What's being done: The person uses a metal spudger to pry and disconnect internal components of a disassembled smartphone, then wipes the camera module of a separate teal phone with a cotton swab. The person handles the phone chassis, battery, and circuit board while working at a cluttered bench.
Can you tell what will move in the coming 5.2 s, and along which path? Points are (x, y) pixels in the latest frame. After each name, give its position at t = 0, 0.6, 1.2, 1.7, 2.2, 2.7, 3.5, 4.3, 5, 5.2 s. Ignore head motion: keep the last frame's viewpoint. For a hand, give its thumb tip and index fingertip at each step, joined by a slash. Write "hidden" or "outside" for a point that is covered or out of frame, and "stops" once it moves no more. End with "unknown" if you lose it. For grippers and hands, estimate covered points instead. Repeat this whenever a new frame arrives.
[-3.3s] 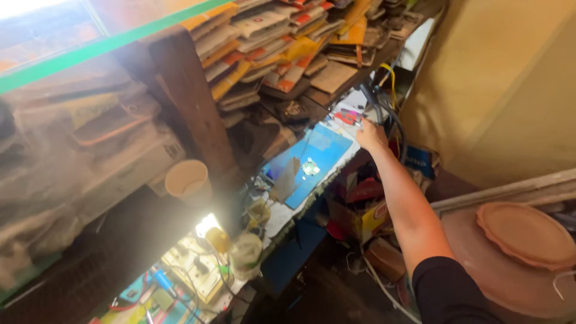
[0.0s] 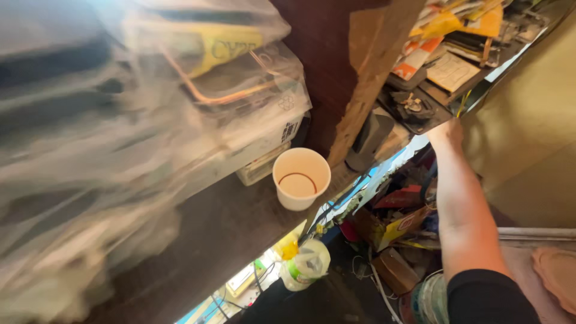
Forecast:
right hand: (415, 106)/(430, 98) outside unknown

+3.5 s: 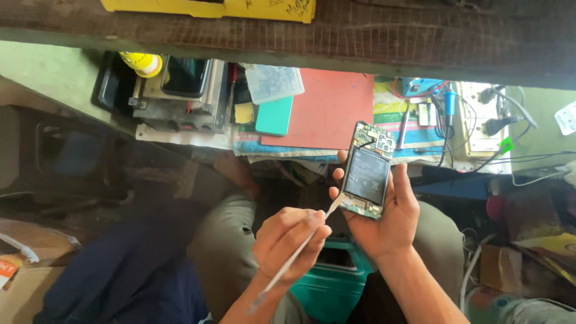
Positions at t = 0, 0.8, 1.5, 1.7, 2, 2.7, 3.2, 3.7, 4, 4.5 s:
metal spudger: (298, 251) (301, 240) (312, 249) (307, 247) (302, 240) (278, 223) (279, 207) (270, 198) (261, 186) (262, 177)
opened smartphone chassis with exposed circuit board: (367, 170) (363, 172) (359, 170) (357, 170) (364, 170) (352, 167) (345, 165) (343, 166) (343, 161) (327, 165)
black phone battery: (366, 176) (361, 177) (358, 174) (357, 174) (362, 175) (351, 173) (345, 170) (343, 168) (342, 168) (329, 172)
left hand: (328, 225)/(318, 211) (332, 211)/(325, 202) (337, 212)/(328, 202) (338, 211)/(329, 200) (333, 210)/(327, 197) (316, 204)/(311, 192) (317, 194)/(312, 182) (309, 190)/(308, 181) (298, 188)/(299, 182) (298, 184)/(297, 181)
right hand: (405, 164)/(362, 148) (415, 166)/(361, 144) (396, 161)/(353, 145) (392, 158)/(350, 145) (402, 164)/(359, 145) (392, 158)/(345, 146) (380, 152)/(337, 147) (376, 148)/(334, 142) (377, 149)/(329, 143) (358, 147)/(315, 147)

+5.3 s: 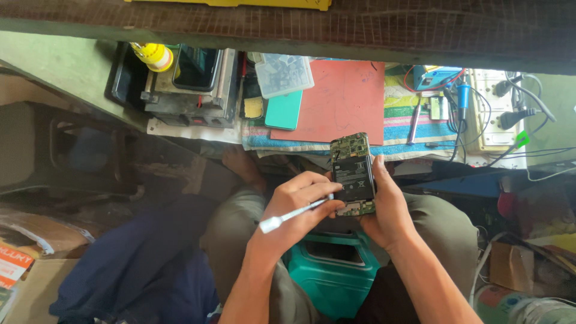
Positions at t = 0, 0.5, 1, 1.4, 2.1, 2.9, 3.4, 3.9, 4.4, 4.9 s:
metal spudger: (301, 211) (308, 234) (313, 238) (307, 225) (322, 222) (304, 190) (298, 190) (293, 183) (299, 184) (302, 181)
opened smartphone chassis with exposed circuit board: (353, 175) (355, 171) (359, 167) (370, 165) (392, 154) (379, 162) (373, 162) (373, 156) (354, 165) (352, 162)
black phone battery: (354, 179) (355, 177) (359, 173) (368, 173) (382, 168) (368, 177) (364, 176) (364, 170) (349, 178) (346, 176)
left hand: (341, 208)/(338, 189) (341, 206)/(337, 191) (344, 198)/(339, 185) (346, 199)/(345, 180) (332, 195)/(342, 171) (350, 197)/(336, 186) (349, 193)/(335, 186) (350, 194)/(338, 177) (349, 188)/(329, 184) (348, 187)/(332, 184)
right hand: (381, 156)/(342, 161) (387, 155)/(345, 156) (391, 153)/(348, 157) (410, 157)/(356, 152) (431, 165)/(376, 141) (413, 175)/(356, 152) (408, 176)/(348, 155) (406, 167)/(349, 151) (381, 182)/(347, 153) (377, 178)/(351, 153)

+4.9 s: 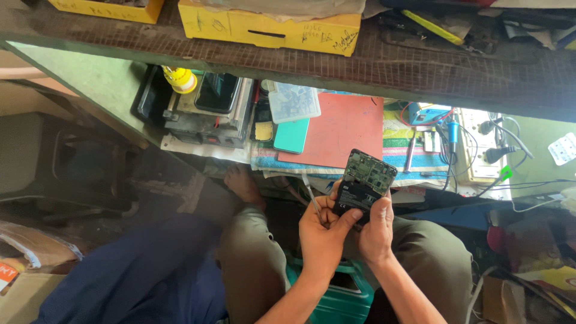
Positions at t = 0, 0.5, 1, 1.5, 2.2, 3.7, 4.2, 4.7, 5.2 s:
metal spudger: (315, 203) (321, 205) (320, 200) (336, 211) (371, 205) (374, 210) (359, 212) (358, 209) (356, 216)
opened smartphone chassis with exposed circuit board: (363, 188) (363, 186) (359, 183) (379, 184) (371, 194) (386, 196) (377, 200) (385, 196) (391, 197)
black phone battery: (356, 201) (356, 199) (353, 196) (378, 196) (377, 199) (384, 207) (377, 213) (383, 208) (389, 209)
left hand: (358, 210)/(342, 207) (360, 209)/(346, 209) (358, 207)/(345, 207) (367, 219)/(364, 203) (374, 208)/(373, 234) (393, 228)/(375, 218) (380, 217)/(370, 222) (376, 214)/(363, 236) (381, 219)/(372, 223)
right hand: (386, 203)/(361, 180) (384, 197)/(363, 175) (377, 191)/(362, 172) (407, 179)/(362, 174) (400, 180)/(356, 176) (424, 191)/(381, 176) (410, 198)/(388, 174) (420, 196)/(388, 173) (426, 197)/(393, 175)

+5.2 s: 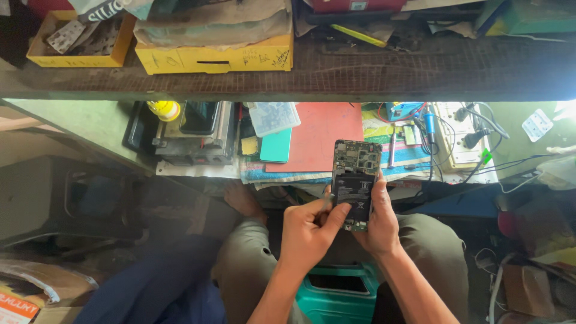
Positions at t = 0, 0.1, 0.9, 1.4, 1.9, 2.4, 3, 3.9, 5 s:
metal spudger: (323, 207) (315, 201) (297, 189) (292, 181) (291, 163) (297, 162) (286, 166) (292, 186) (281, 188)
opened smartphone chassis with exposed circuit board: (355, 185) (358, 188) (344, 192) (366, 182) (359, 177) (359, 185) (358, 179) (356, 187) (351, 192)
black phone battery: (353, 197) (353, 199) (337, 207) (302, 196) (294, 192) (300, 190) (321, 176) (326, 191) (323, 201)
left hand: (345, 206)/(340, 212) (344, 205)/(339, 209) (322, 203)/(320, 206) (297, 188)/(307, 204) (291, 185)/(305, 198) (297, 178)/(311, 196) (308, 171)/(309, 182) (314, 184)/(311, 198) (304, 184)/(308, 194)
right hand: (384, 181)/(355, 165) (387, 186)/(359, 167) (377, 185)/(354, 163) (394, 175)/(357, 165) (359, 178)/(352, 165) (360, 187)/(350, 171) (365, 170)/(349, 161) (343, 198)/(346, 177) (340, 203)/(339, 172)

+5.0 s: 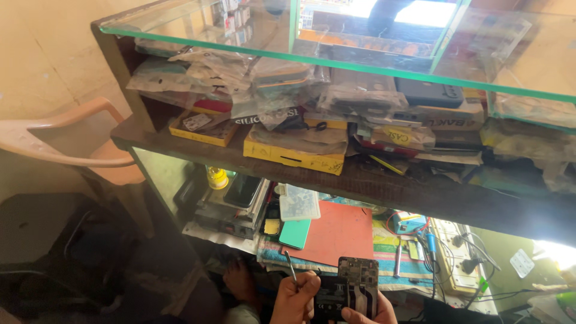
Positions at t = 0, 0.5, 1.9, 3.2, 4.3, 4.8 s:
metal spudger: (293, 274) (298, 282) (306, 279) (317, 288) (320, 295) (315, 312)
opened smartphone chassis with exposed circuit board: (358, 295) (360, 296) (372, 294) (382, 293) (387, 294) (388, 301)
black phone battery: (330, 298) (332, 294) (347, 287) (358, 285) (363, 284) (357, 283)
left hand: (315, 276)/(317, 288) (323, 278)/(323, 281) (337, 288)/(333, 280) (345, 294)/(344, 292) (348, 301)/(342, 280) (345, 305)/(341, 291)
right hand: (347, 304)/(348, 273) (348, 304)/(348, 283) (359, 297)/(362, 280) (369, 296)/(375, 279) (375, 293)/(380, 279) (409, 293)/(382, 283)

